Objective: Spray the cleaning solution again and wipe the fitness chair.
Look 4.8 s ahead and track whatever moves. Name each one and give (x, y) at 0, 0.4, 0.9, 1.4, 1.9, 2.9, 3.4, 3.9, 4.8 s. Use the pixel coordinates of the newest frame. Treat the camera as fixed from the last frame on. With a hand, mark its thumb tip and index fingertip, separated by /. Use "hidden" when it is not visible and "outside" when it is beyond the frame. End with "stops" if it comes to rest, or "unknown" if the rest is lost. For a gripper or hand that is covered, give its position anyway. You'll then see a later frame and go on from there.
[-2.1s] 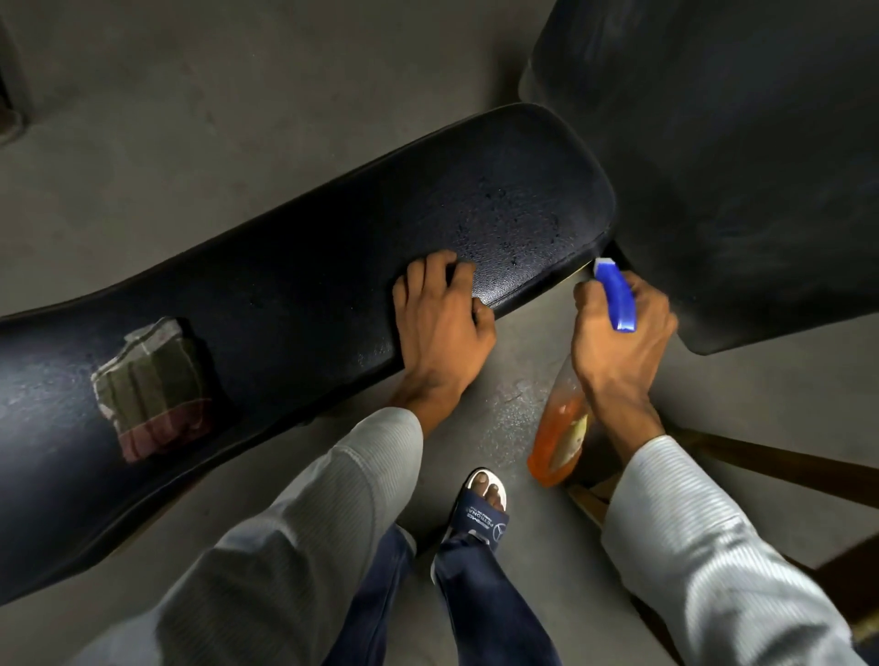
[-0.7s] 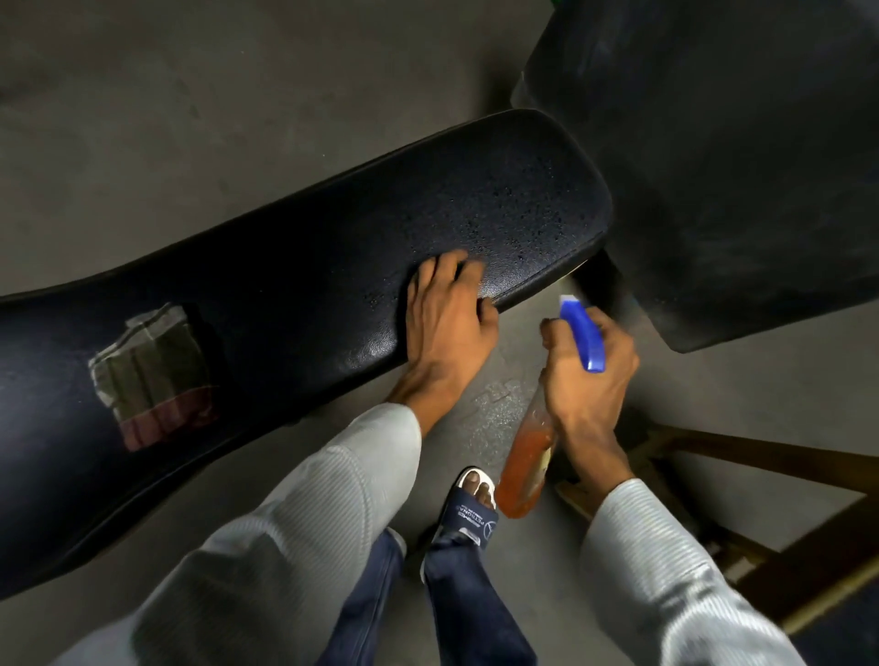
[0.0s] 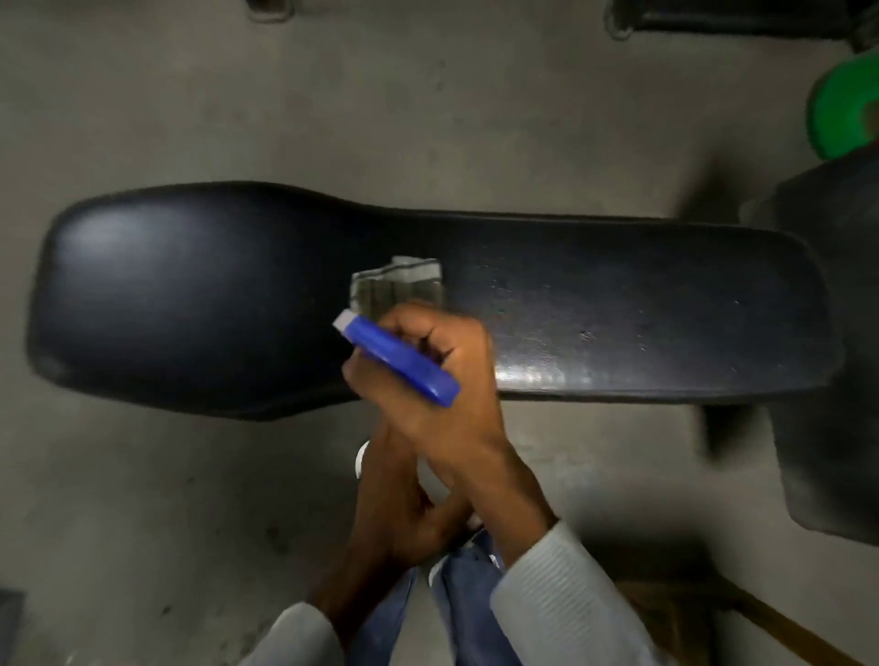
orange spray bottle with blue nozzle: (419, 398) (169, 350) (210, 264) (208, 294) stops
folded green and red checked rag: (398, 286) (398, 286) (392, 306) (400, 307) (446, 299) (502, 314) (584, 315) (636, 309) (725, 328)
left hand: (463, 467)/(458, 411) (247, 368)/(231, 335) (240, 301)/(205, 275) (279, 382)/(214, 369) (405, 329)/(393, 287) (432, 317)/(428, 281) (473, 309)/(464, 264) (528, 326)/(522, 286) (622, 318)/(625, 274)
right hand: (356, 360)/(370, 364) (123, 381)/(116, 296) (354, 332)/(354, 283) (369, 343)/(372, 290) (420, 335)/(414, 288) (464, 323)/(479, 286) (556, 315)/(574, 282) (613, 303)/(631, 275) (705, 320)/(721, 291)

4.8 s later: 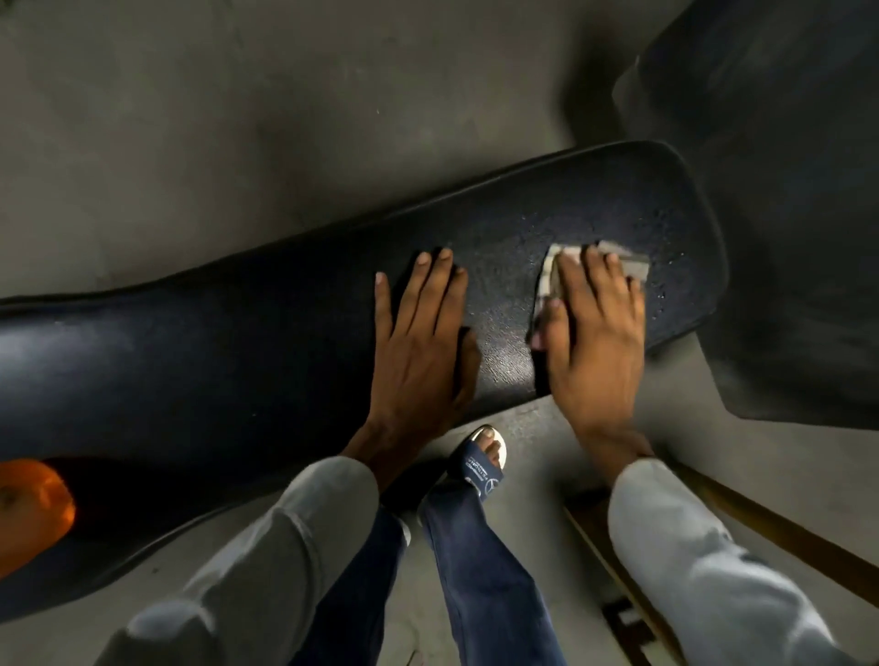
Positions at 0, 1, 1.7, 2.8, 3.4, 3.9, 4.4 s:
folded green and red checked rag: (591, 291) (703, 221) (584, 206) (443, 257) (410, 285) (362, 300) (329, 282)
left hand: (465, 329)/(455, 271) (552, 312)/(540, 258) (526, 293)/(511, 238) (407, 333)/(358, 281) (345, 347)/(316, 297) (319, 354)/(285, 306) (286, 361)/(261, 311)
right hand: (560, 299)/(573, 252) (669, 217)/(693, 178) (554, 239)/(550, 189) (419, 296)/(405, 247) (404, 325)/(380, 277) (350, 339)/(330, 289) (301, 313)/(294, 261)

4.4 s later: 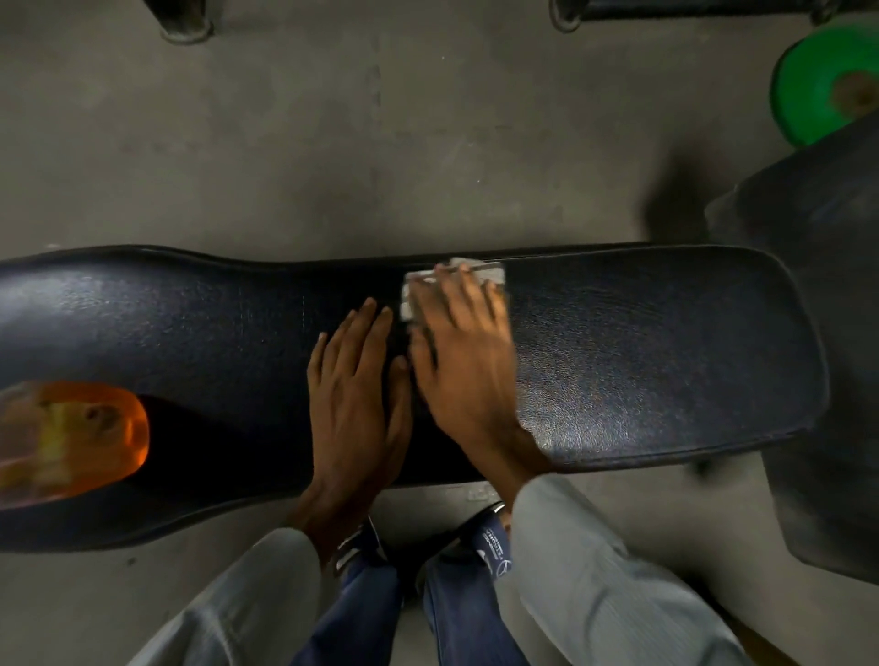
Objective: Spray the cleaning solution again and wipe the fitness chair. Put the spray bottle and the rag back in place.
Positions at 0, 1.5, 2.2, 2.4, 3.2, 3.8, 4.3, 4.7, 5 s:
orange spray bottle with blue nozzle: (62, 442) (62, 442) (62, 442) (62, 442) (62, 442) (62, 442) (79, 382) (186, 386) (504, 504)
folded green and red checked rag: (455, 299) (758, 356) (355, 315) (281, 361) (285, 383) (245, 408) (190, 408) (401, 510) outside
left hand: (393, 361)/(383, 310) (513, 342)/(494, 305) (257, 389)/(244, 344) (222, 391)/(224, 354) (247, 424)/(246, 397) (29, 538)/(32, 570) outside outside unknown
right hand: (418, 322)/(422, 275) (718, 354)/(745, 320) (315, 337)/(333, 284) (269, 424)/(245, 361) (328, 401)/(369, 361) (246, 445)/(273, 438) (176, 463)/(246, 418) (391, 594)/(447, 520) outside

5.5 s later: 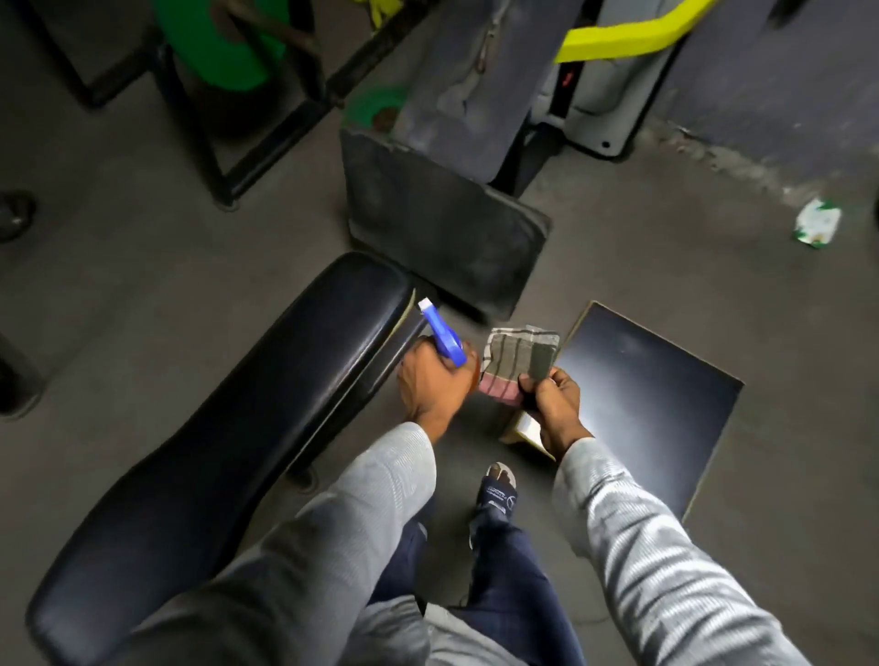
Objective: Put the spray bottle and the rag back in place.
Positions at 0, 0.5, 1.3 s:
orange spray bottle with blue nozzle: (445, 343) (591, 370) (623, 387)
folded green and red checked rag: (518, 363) (620, 426) (639, 448)
left hand: (472, 351)/(455, 360) (613, 377)/(596, 384) (653, 392)/(622, 398)
right hand: (522, 390)/(522, 372) (621, 445)/(628, 435) (654, 466)/(664, 469)

